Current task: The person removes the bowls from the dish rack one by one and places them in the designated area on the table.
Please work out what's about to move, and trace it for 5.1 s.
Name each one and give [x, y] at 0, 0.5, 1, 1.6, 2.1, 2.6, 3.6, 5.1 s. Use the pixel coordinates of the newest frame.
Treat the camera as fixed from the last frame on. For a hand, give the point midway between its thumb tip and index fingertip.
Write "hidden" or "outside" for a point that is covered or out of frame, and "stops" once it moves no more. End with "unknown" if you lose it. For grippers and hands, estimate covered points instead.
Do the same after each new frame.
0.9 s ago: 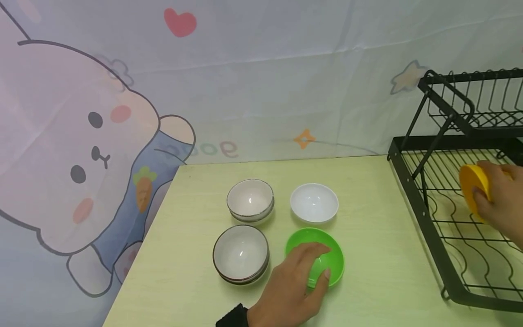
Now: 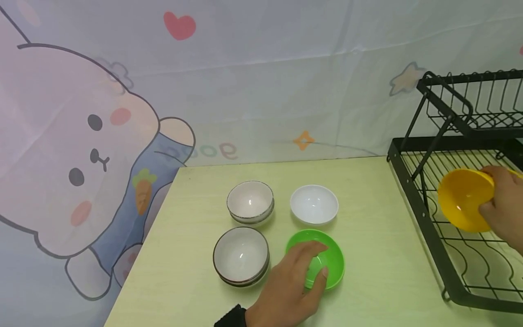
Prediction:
yellow plastic bowl: [466, 200] [455, 204] [439, 199] [434, 198] [424, 200] [409, 210] [381, 221] [370, 232]
right hand: [482, 183] [476, 192] [463, 192] [458, 191] [443, 192] [424, 194] [401, 209] [391, 225]

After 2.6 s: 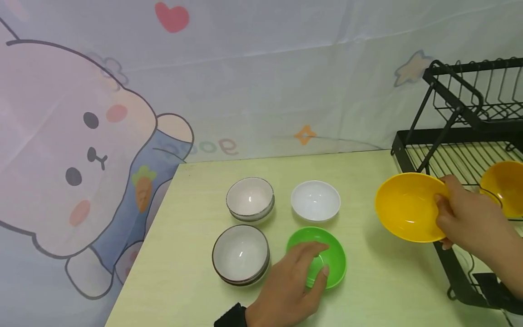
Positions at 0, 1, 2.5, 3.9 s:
yellow plastic bowl: [413, 207] [385, 219] [373, 230] [374, 230]
right hand: [430, 191] [405, 206] [395, 222] [395, 224]

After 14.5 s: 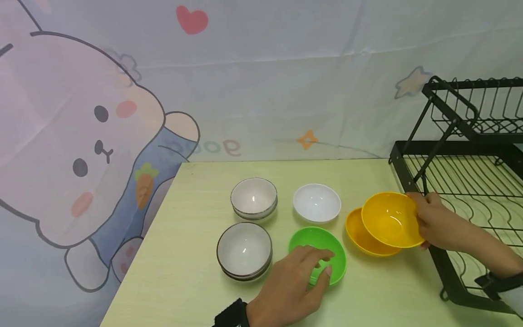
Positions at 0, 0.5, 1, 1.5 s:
yellow plastic bowl: [394, 220] [385, 226] [377, 229] [378, 230]
right hand: [405, 206] [393, 209] [383, 213] [381, 215]

